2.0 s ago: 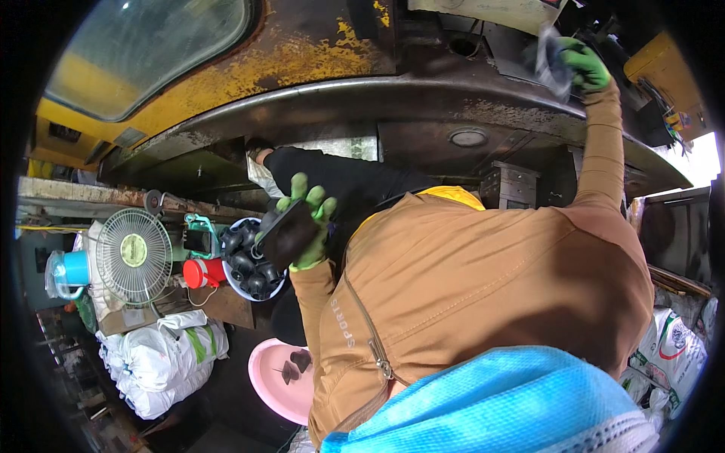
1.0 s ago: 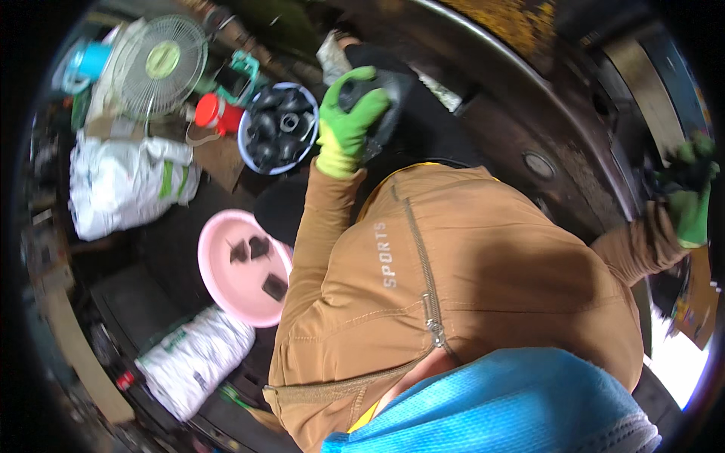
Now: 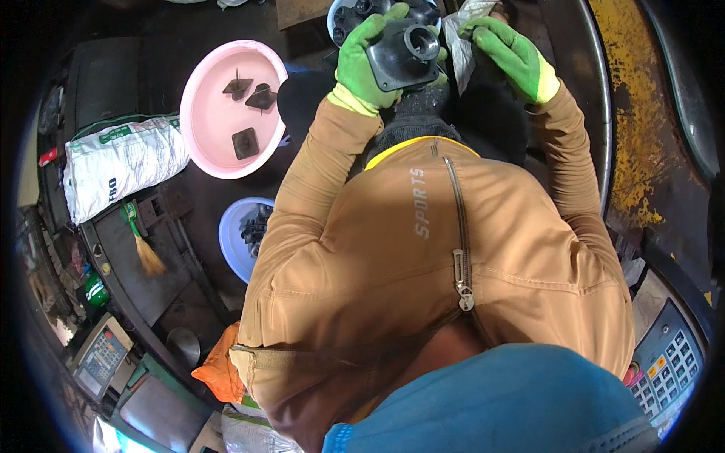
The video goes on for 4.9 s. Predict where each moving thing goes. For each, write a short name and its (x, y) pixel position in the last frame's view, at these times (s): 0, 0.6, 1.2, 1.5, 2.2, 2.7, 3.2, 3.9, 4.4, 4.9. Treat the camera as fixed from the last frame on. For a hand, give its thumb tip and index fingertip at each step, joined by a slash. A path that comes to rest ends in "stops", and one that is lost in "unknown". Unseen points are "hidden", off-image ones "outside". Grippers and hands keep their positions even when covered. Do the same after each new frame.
black flanged plastic funnel part: (406, 52) (407, 49) (391, 26) (397, 29) (396, 28) (399, 46) (398, 45) (389, 26) (336, 26) (294, 196)
green-handled trimming knife: (478, 79) (454, 51) (442, 54) (444, 67) (443, 50) (442, 40) (444, 46) (434, 56) (504, 30) (488, 71)
left hand: (375, 18)/(409, 7) (393, 26)/outside (407, 53)/outside (409, 63)/outside (450, 110)/(441, 2) (365, 14)/outside (372, 21)/outside (406, 43)/outside (282, 21)/outside (297, 199)/(293, 200)
right hand: (483, 46)/(468, 22) (460, 53)/(447, 35) (437, 43)/(418, 54) (435, 52)/(420, 71) (435, 34)/(411, 20) (445, 42)/(423, 24) (453, 51)/(438, 31) (428, 50)/(413, 59) outside (467, 38)/(459, 44)

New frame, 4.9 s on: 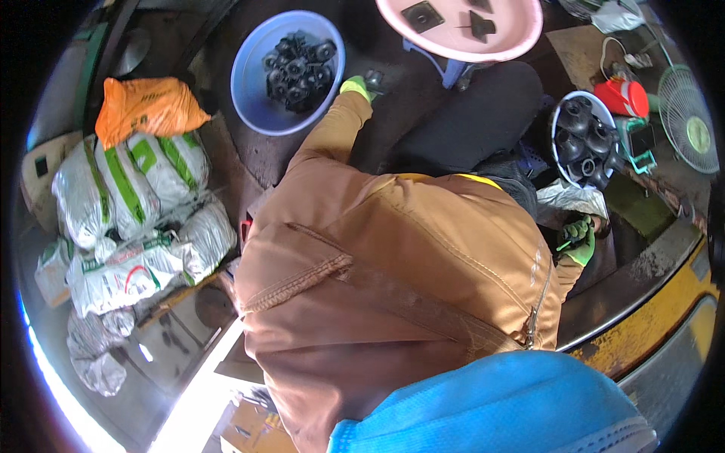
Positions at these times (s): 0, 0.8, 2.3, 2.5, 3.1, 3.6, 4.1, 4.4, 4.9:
black flanged plastic funnel part: hidden (580, 119) (611, 239) (614, 241) (595, 248) (619, 243) (607, 245) (588, 249) (620, 240)
left hand: (372, 86)/(367, 81) (566, 112)/(581, 99) (607, 260)/(631, 234) (605, 261)/(631, 246) (577, 263)/(601, 267) (605, 266)/(638, 250) (595, 263)/(618, 257) (571, 259)/(589, 269) (609, 260)/(640, 241)
right hand: (590, 218)/(585, 213) (592, 235)/(590, 217) (599, 217)/(615, 209) (599, 222)/(616, 209) (549, 221)/(578, 203) (610, 230)/(623, 218) (573, 232)/(601, 213) (557, 226)/(582, 201) (609, 222)/(624, 212)

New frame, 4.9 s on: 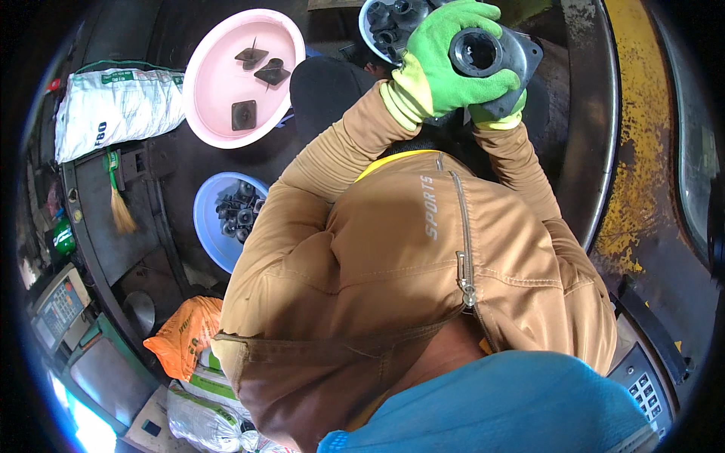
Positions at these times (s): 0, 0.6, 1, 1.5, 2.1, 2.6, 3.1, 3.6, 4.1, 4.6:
black flanged plastic funnel part: (485, 61) (482, 85) (476, 70) (480, 102) (488, 58) (486, 75) (472, 124) (458, 54) (419, 58) (421, 64)
green-handled trimming knife: hidden hidden hidden hidden hidden hidden hidden (492, 110) (501, 40) (475, 61)
left hand: (505, 87)/(496, 31) (495, 110)/(507, 74) (496, 99)/(501, 60) (491, 129)/(512, 93) (488, 95)/(503, 44) (506, 107)/(505, 53) (462, 161)/(506, 131) (459, 74)/outside (390, 20)/(435, 13) (411, 22)/(449, 17)
right hand: (470, 60)/(471, 31) (457, 129)/(449, 75) (454, 89)/(451, 55) (455, 149)/(444, 83) (454, 83)/(448, 38) (476, 99)/(470, 44) (456, 161)/(437, 108) (494, 51)/(474, 47) (495, 42)/(481, 27) (481, 67)/(468, 45)

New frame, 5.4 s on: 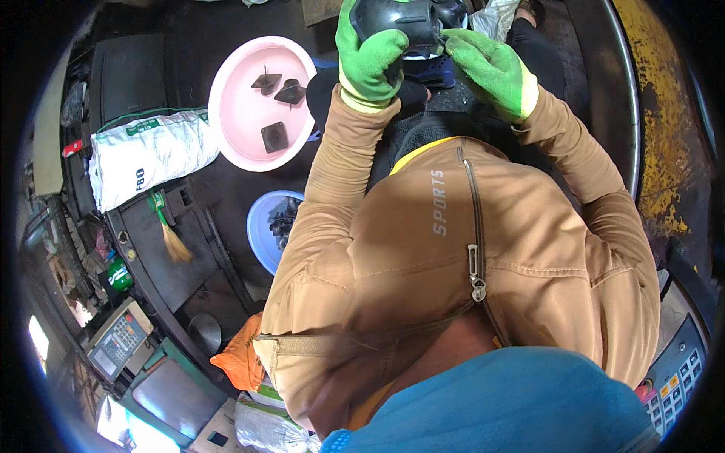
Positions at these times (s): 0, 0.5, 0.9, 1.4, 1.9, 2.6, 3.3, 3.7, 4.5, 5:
black flanged plastic funnel part: (399, 25) (411, 26) (427, 24) (410, 39) (398, 29) (396, 18) (356, 28) (264, 105) hidden hidden
green-handled trimming knife: (449, 45) (526, 50) (493, 38) (456, 28) (455, 34) (453, 41) (492, 49) (507, 57) (512, 58) (486, 48)
left hand: (409, 35)/outside (436, 54)/outside (339, 38)/outside (383, 26)/outside (385, 38)/outside (428, 51)/outside (325, 35)/outside (279, 121)/(246, 115) (278, 122)/(272, 107) (423, 49)/(402, 30)
right hand: (449, 52)/(432, 35) outside (454, 26)/(434, 3) (462, 32)/(444, 12) (458, 45)/(442, 21) (450, 44)/(429, 48) outside/(461, 2) (493, 16)/(477, 22) (503, 29)/(490, 32) (465, 46)/(467, 34)

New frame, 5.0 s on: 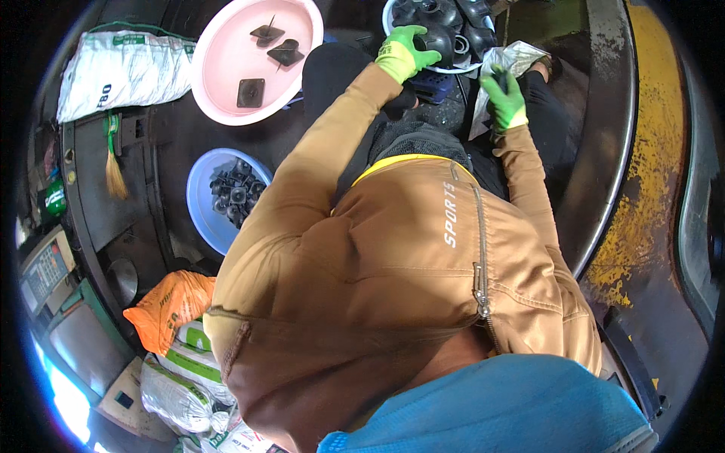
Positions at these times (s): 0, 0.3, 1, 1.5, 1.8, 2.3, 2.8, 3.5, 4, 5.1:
black flanged plastic funnel part: (436, 45) (459, 53) (493, 63) (496, 79) (486, 105) (500, 72) (492, 87) (494, 75) (501, 93) (504, 84)
green-handled trimming knife: (500, 86) (478, 119) hidden hidden hidden hidden hidden hidden hidden hidden
left hand: (439, 61)/(427, 36) (474, 76)/(465, 29) (527, 88)/(493, 48) (520, 117)/(517, 69) (485, 141)/(513, 109) (523, 97)/(519, 35) (513, 120)/(523, 79) (507, 111)/(518, 72) (518, 128)/(525, 82) (523, 112)/(523, 71)
right hand: (481, 76)/(487, 66) (486, 64)/(471, 58) (489, 62)/(490, 38) (470, 99)/(467, 63) (465, 127)/(454, 87) (484, 65)/(485, 41) (456, 117)/(456, 74) (465, 107)/(470, 64) (473, 101)/(471, 68) (485, 76)/(494, 49)

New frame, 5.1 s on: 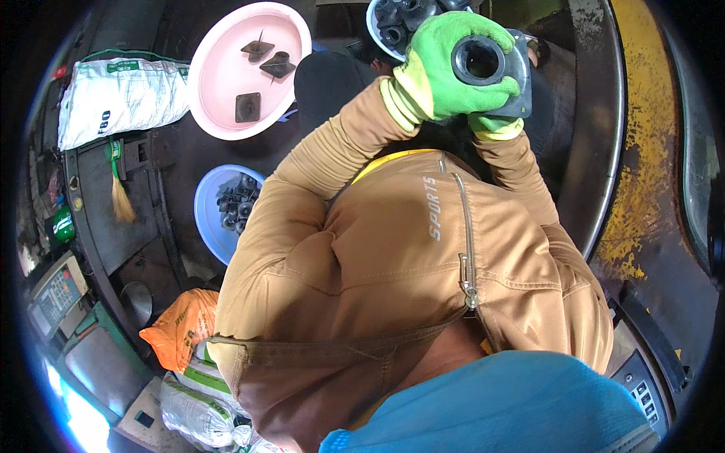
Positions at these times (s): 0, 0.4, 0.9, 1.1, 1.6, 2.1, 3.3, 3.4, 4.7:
black flanged plastic funnel part: (486, 67) (479, 93) (475, 85) (486, 53) (487, 88) (462, 75) (433, 48) (428, 47) (419, 22)
green-handled trimming knife: hidden hidden hidden hidden hidden (480, 115) (480, 66) (484, 63) (459, 55)
left hand: (507, 91)/(500, 50) (487, 129)/(506, 90) (471, 114)/(518, 66) (509, 83)/(504, 31) (503, 118)/(514, 73) (474, 98)/(495, 77) (399, 16)/(449, 16) (396, 17)/(446, 17) (414, 27)/outside
right hand: (465, 61)/(470, 34) (451, 119)/(447, 68) (447, 89)/(445, 44) (467, 65)/(471, 30) (453, 120)/(449, 61) (485, 86)/(473, 109) (457, 58)/(451, 50) (460, 56)/(459, 46) (455, 67)/(449, 45)

